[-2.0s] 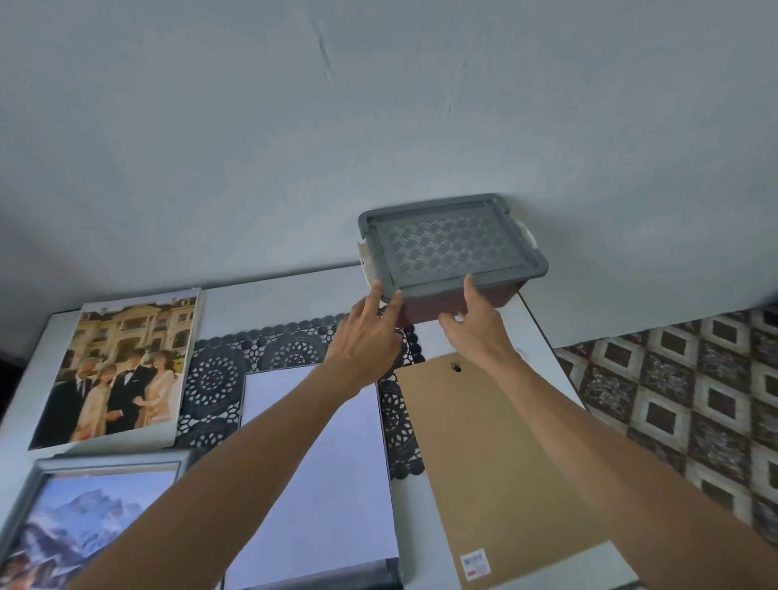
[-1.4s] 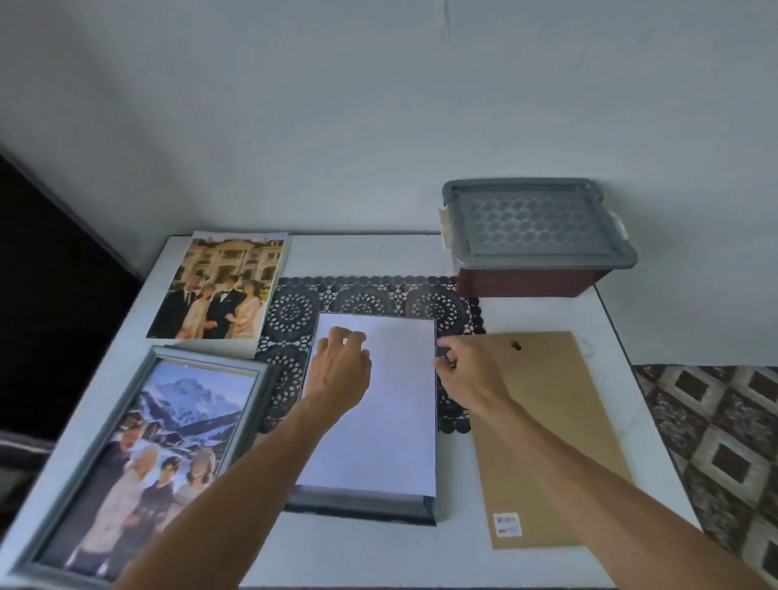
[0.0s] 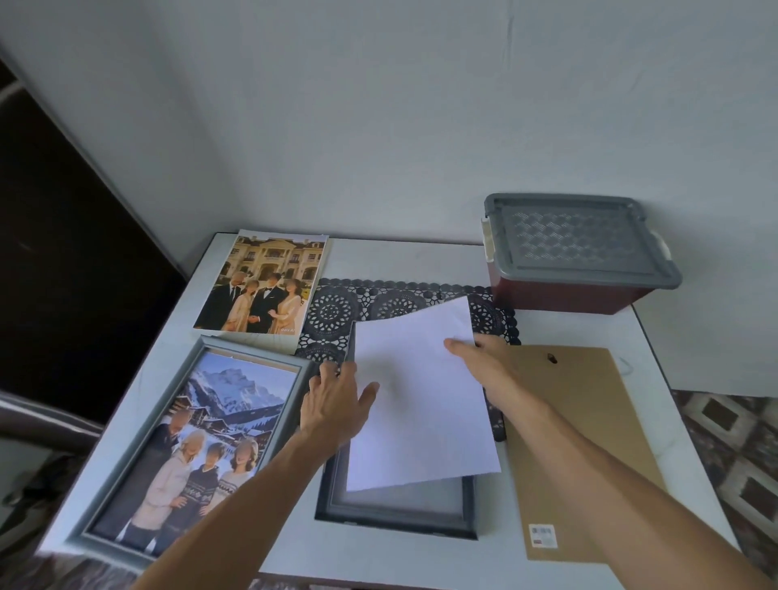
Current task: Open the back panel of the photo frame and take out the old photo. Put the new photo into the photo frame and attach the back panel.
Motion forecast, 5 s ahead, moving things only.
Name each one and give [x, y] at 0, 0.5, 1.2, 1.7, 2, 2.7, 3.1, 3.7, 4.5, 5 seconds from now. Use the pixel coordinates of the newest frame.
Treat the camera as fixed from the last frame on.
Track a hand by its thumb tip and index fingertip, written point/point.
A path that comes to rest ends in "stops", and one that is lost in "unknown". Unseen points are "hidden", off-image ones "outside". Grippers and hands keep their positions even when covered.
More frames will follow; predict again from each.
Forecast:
white sheet (face-down old photo): [419, 395] [407, 284] [389, 266] [396, 274] stops
family photo with mansion: [264, 282] [264, 282] [264, 282] [264, 282] [264, 282] [267, 281] [268, 280] [294, 252] [393, 310] [396, 412]
left hand: [375, 382]/[354, 372] [322, 312]/[346, 339] [338, 271]/[331, 253] [349, 279]/[348, 270] [348, 275]/[346, 266] [210, 312]/[198, 309] [212, 317]/[195, 307] [281, 245]/[281, 252] [359, 310]/[363, 320] [353, 408]/[336, 381]
right hand: [445, 344]/[451, 348] [447, 282]/[450, 270] [445, 290]/[451, 279] [445, 306]/[448, 301] [431, 293]/[434, 288] [286, 302]/[306, 314] [301, 302]/[305, 308] [313, 254]/[321, 258] [442, 329]/[450, 328] [451, 417]/[456, 397]

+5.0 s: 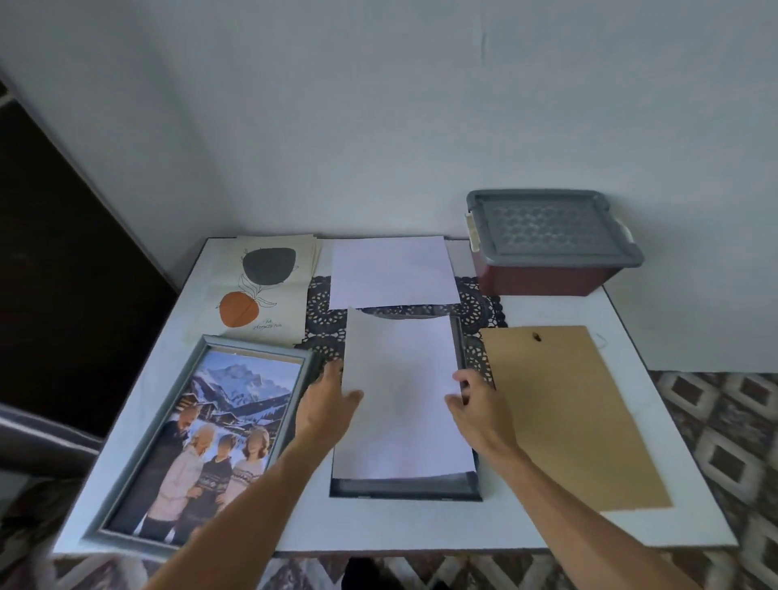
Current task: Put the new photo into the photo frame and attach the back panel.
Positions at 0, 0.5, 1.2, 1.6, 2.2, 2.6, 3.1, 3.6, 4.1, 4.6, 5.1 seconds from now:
brown backing board: [568, 411] [568, 411] [568, 411] [568, 411] [568, 411] [541, 422] [545, 422] [480, 409] [415, 402] [418, 406] [416, 413]
left hand: [360, 391]/[342, 368] [367, 407]/[353, 380] [364, 411]/[355, 383] [364, 405]/[354, 382] [461, 373]/[462, 370] [518, 396]/[515, 402] [519, 384]/[508, 383] [427, 364]/[422, 350] [349, 372]/[349, 362] [338, 368]/[343, 366] [350, 365]/[345, 371]
right hand: [451, 393]/[455, 376] [462, 403]/[460, 387] [466, 404]/[462, 392] [468, 405]/[463, 395] [513, 397]/[511, 389] [601, 407]/[609, 391] [611, 402]/[636, 393] [542, 383]/[557, 375] [455, 376]/[472, 359] [450, 378]/[472, 362] [441, 384]/[468, 377]

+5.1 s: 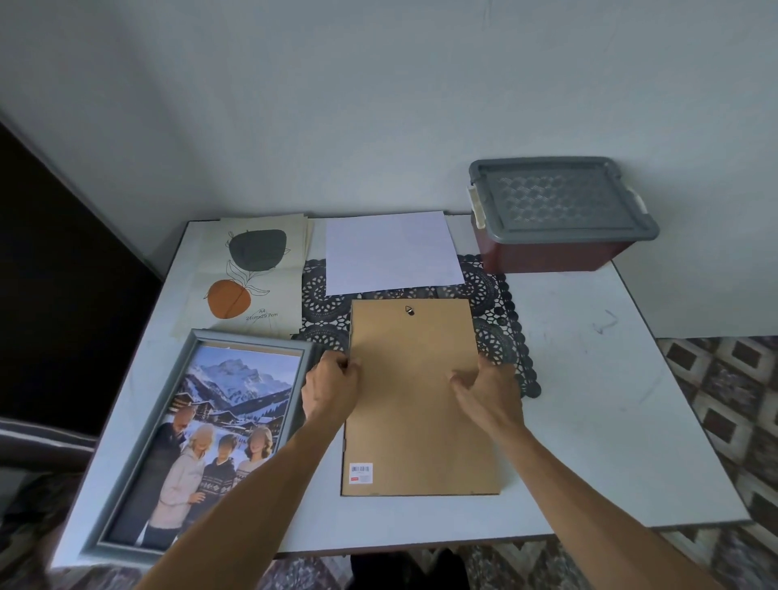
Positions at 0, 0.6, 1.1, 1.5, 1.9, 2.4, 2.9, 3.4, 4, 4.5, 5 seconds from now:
grey photo frame (for mansion photo): [417, 395] [445, 384] [437, 395] [446, 419] [443, 411] [447, 416] [445, 413] [433, 400] [446, 414] [432, 409] [435, 408]
brown backing board: [417, 393] [445, 381] [436, 392] [446, 418] [444, 416] [449, 423] [448, 421] [435, 408] [446, 419] [434, 415] [436, 413]
left hand: [352, 356]/[347, 362] [389, 363]/[388, 369] [372, 381]/[365, 388] [400, 304]/[397, 309] [399, 320]/[394, 315] [399, 331]/[394, 326] [397, 330]/[388, 345] [380, 320]/[368, 333] [436, 307]/[406, 322] [415, 305]/[392, 319] [442, 318]/[411, 318]
right hand: [449, 372]/[476, 362] [479, 341]/[483, 348] [485, 343]/[484, 362] [481, 348]/[475, 347] [485, 344]/[483, 341] [415, 310]/[419, 300] [414, 325]/[419, 325] [444, 302]/[446, 303] [444, 305]/[445, 323] [450, 316]/[449, 320] [452, 332]/[448, 332]

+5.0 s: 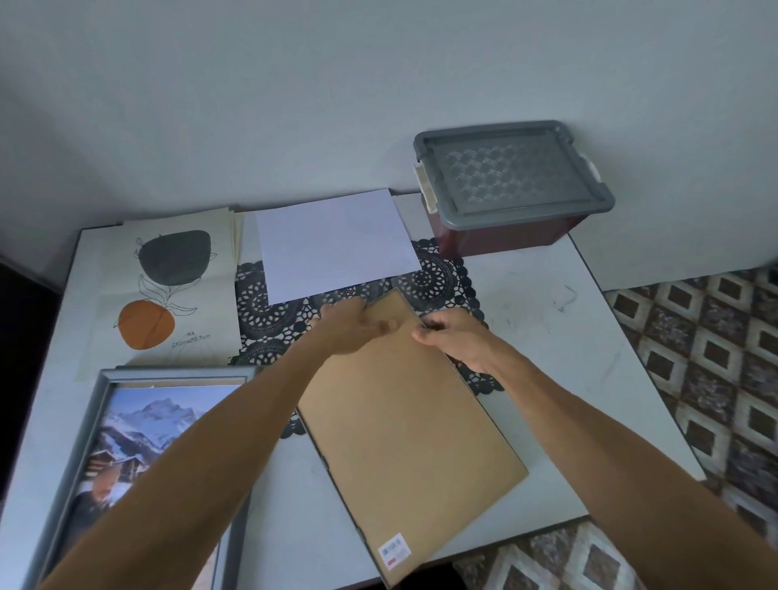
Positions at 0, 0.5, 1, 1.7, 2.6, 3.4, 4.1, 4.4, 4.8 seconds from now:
grey photo frame (for mansion photo): [401, 428] [391, 412] [395, 388] [399, 366] [412, 382] [417, 379] [424, 367] [431, 390] [426, 389]
brown backing board: [404, 426] [391, 412] [395, 388] [399, 366] [412, 382] [417, 379] [424, 367] [431, 390] [426, 389]
left hand: [400, 320]/[366, 321] [414, 328]/[394, 287] [435, 383]/[411, 314] [461, 407]/[439, 337] [463, 431]/[443, 359] [478, 440]/[441, 369] [421, 430]/[363, 418] [435, 461]/[418, 454] [427, 465]/[392, 450]
right hand: [412, 334]/[408, 333] [437, 370]/[433, 357] [439, 362]/[443, 364] [457, 383]/[453, 382] [476, 424]/[481, 410] [480, 425]/[479, 401] [491, 396]/[499, 396] [468, 434]/[478, 426] [430, 470]/[435, 458]

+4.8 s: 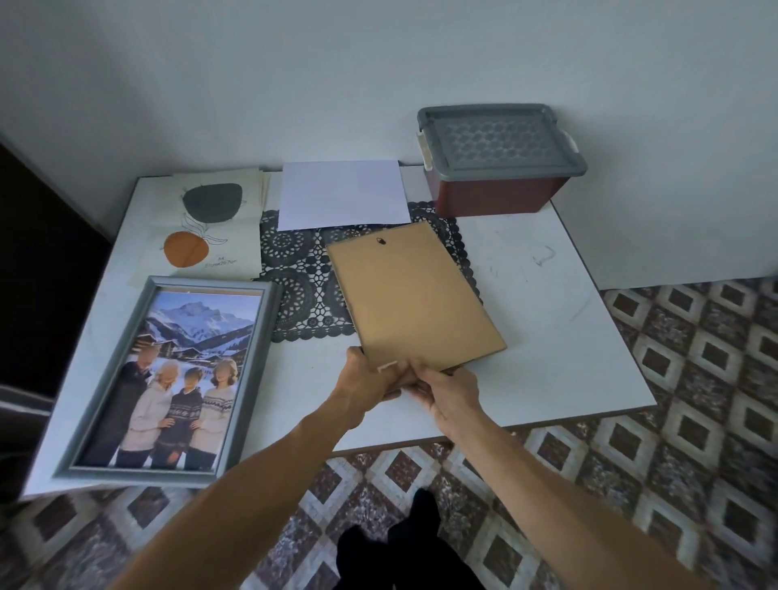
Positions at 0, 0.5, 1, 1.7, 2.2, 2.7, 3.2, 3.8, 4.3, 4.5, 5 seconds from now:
grey photo frame (for mansion photo): [411, 302] [411, 304] [408, 306] [408, 310] [406, 308] [408, 311] [403, 316] [403, 318] [421, 282] [414, 263] [430, 305]
brown backing board: [411, 302] [410, 304] [409, 306] [411, 309] [409, 307] [411, 309] [405, 314] [404, 314] [421, 279] hidden hidden
left hand: [407, 360]/[380, 354] [402, 361]/[376, 355] [436, 386]/[446, 332] [430, 385]/[462, 341] [431, 384]/[460, 337] [445, 395]/[460, 338] [427, 349]/[421, 307] [416, 334]/[412, 308] [425, 227]/[417, 247] [407, 217]/[418, 247] [378, 281]/[389, 287]
right hand: [409, 363]/[416, 363] [410, 359]/[416, 361] [450, 358]/[444, 362] [467, 349]/[452, 362] [472, 354]/[460, 356] [475, 353]/[463, 364] [459, 316]/[460, 324] [441, 309]/[463, 288] [430, 247]/[431, 242] [398, 255]/[399, 246] [494, 275]/[491, 273]

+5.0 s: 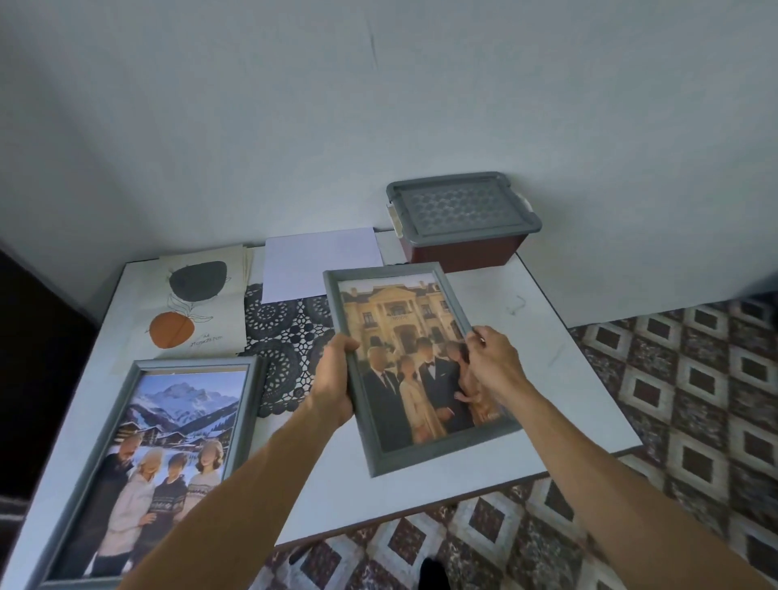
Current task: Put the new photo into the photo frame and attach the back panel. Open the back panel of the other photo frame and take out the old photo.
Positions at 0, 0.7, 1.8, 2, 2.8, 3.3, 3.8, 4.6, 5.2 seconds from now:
family photo with mansion: [413, 362] [514, 370] [518, 362] stops
grey photo frame (for mansion photo): [413, 365] [513, 375] [521, 365] stops
grey frame with snowy mountain family photo: [152, 472] [152, 472] [152, 472] [152, 472] [194, 460] [217, 424] [351, 325] [364, 408] [365, 411]
left hand: [360, 350]/[371, 355] [461, 360]/[445, 351] [374, 354]/[379, 360] [302, 377]/[307, 380] [97, 482]/[82, 484] [100, 445]/[102, 446] [279, 323]/[306, 342] [290, 365]/[310, 387] [285, 374]/[292, 383]
right hand: [469, 333]/[467, 330] [567, 345]/[563, 342] [414, 342]/[407, 341] [346, 369]/[339, 371] [221, 441]/[233, 449] [234, 413]/[256, 396] [323, 322]/[313, 295] [400, 364]/[406, 355] [413, 356]/[408, 364]

